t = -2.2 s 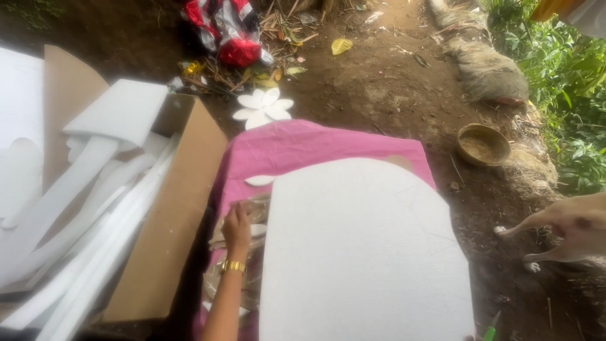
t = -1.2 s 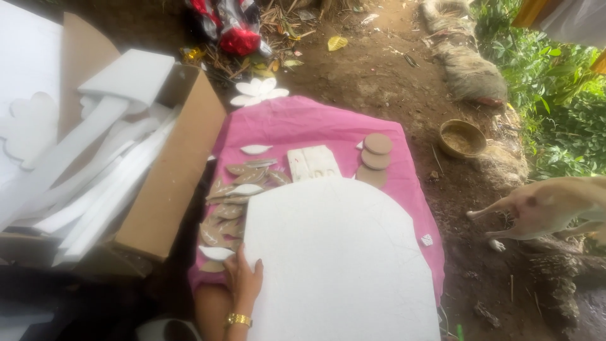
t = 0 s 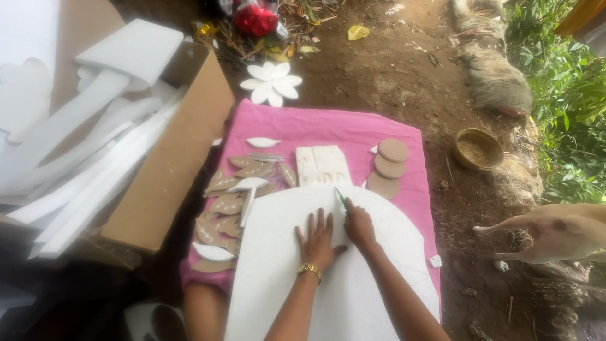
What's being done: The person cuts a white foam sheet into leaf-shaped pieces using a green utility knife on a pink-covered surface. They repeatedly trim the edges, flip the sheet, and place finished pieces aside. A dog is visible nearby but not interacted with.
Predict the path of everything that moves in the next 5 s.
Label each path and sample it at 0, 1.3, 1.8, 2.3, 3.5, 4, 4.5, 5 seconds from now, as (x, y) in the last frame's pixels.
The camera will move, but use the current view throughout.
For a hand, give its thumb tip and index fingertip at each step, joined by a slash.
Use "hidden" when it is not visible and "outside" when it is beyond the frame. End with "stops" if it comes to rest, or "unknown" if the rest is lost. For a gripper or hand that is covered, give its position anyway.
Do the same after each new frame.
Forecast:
green utility knife: (343, 200) (343, 202) (343, 203) (347, 209) (350, 218) (356, 204) (339, 199) (336, 192)
left hand: (346, 247)/(331, 214) (345, 247)/(330, 214) (345, 247)/(330, 214) (345, 247)/(329, 214) (345, 248)/(329, 214) (345, 247)/(326, 213) (344, 246)/(318, 211) (344, 246)/(314, 211)
right hand: (350, 212)/(346, 200) (350, 216)/(347, 202) (351, 218)/(347, 203) (355, 223)/(350, 208) (359, 229)/(352, 217) (361, 212)/(356, 203) (343, 207)/(342, 202) (334, 199)/(340, 200)

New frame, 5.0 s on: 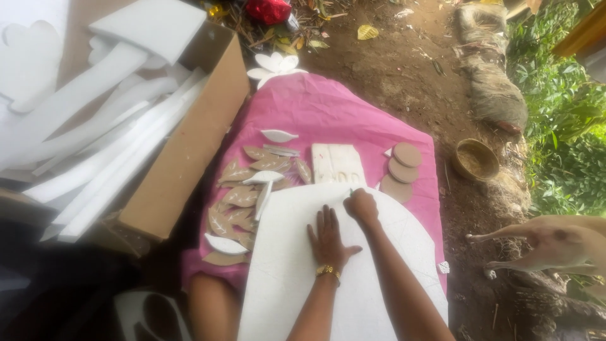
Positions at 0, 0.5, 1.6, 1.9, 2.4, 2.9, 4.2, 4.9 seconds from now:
green utility knife: (352, 192) (352, 193) (349, 199) (348, 201) (347, 207) (343, 209) (357, 223) (460, 305)
left hand: (361, 247)/(332, 210) (359, 246)/(331, 210) (359, 246)/(331, 209) (359, 246)/(331, 209) (358, 243)/(331, 209) (350, 240)/(332, 210) (357, 246)/(333, 210) (271, 263)/(253, 247)
right hand: (351, 200)/(355, 201) (349, 194)/(355, 206) (352, 207)/(353, 210) (351, 209)/(352, 210) (347, 219)/(349, 219) (339, 221)/(341, 222) (362, 230)/(360, 225) (456, 316)/(451, 317)

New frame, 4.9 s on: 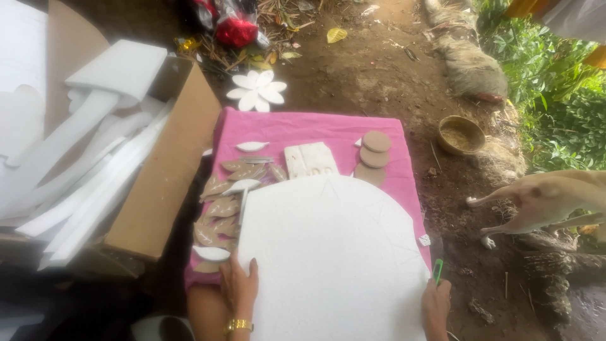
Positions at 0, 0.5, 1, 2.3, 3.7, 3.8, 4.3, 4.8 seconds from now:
large white foam sheet: (331, 268) (288, 238) (282, 236) stops
green utility knife: (437, 271) (392, 296) (351, 209) (345, 206) (347, 204) (346, 204) (350, 209) (351, 211)
left hand: (254, 261)/(236, 249) (254, 187)/(243, 168) (339, 235)/(328, 204) stops
right hand: (435, 281)/(432, 284) (388, 310)/(387, 310) (359, 219)/(353, 204) (354, 220)/(346, 204) (354, 216)/(349, 210) (354, 216)/(350, 211) (358, 219)/(353, 216) (360, 221)/(353, 217)

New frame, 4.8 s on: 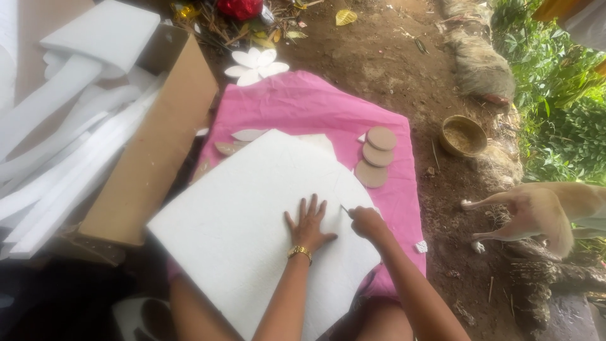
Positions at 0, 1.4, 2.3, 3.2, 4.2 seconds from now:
large white foam sheet: (274, 234) (270, 236) (280, 239) (274, 193) (283, 198)
green utility knife: (348, 211) (349, 217) (391, 244) (394, 282) (381, 254)
left hand: (337, 236)/(325, 202) (337, 236)/(325, 203) (253, 270)/(239, 253) (199, 198)/(167, 185) (314, 262)/(312, 241)
right hand: (358, 223)/(351, 218) (356, 229)/(352, 226) (393, 251)/(387, 251) (390, 290)/(385, 300) (371, 254)/(391, 256)

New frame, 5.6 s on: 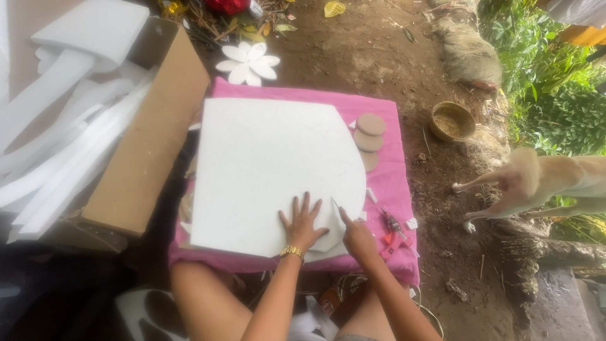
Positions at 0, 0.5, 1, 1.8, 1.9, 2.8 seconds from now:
right hand: (349, 230)/(340, 209) (340, 219)/(343, 220) (346, 219)/(347, 218) (345, 222)/(339, 206) (346, 224)/(339, 208) (353, 227)/(341, 208)

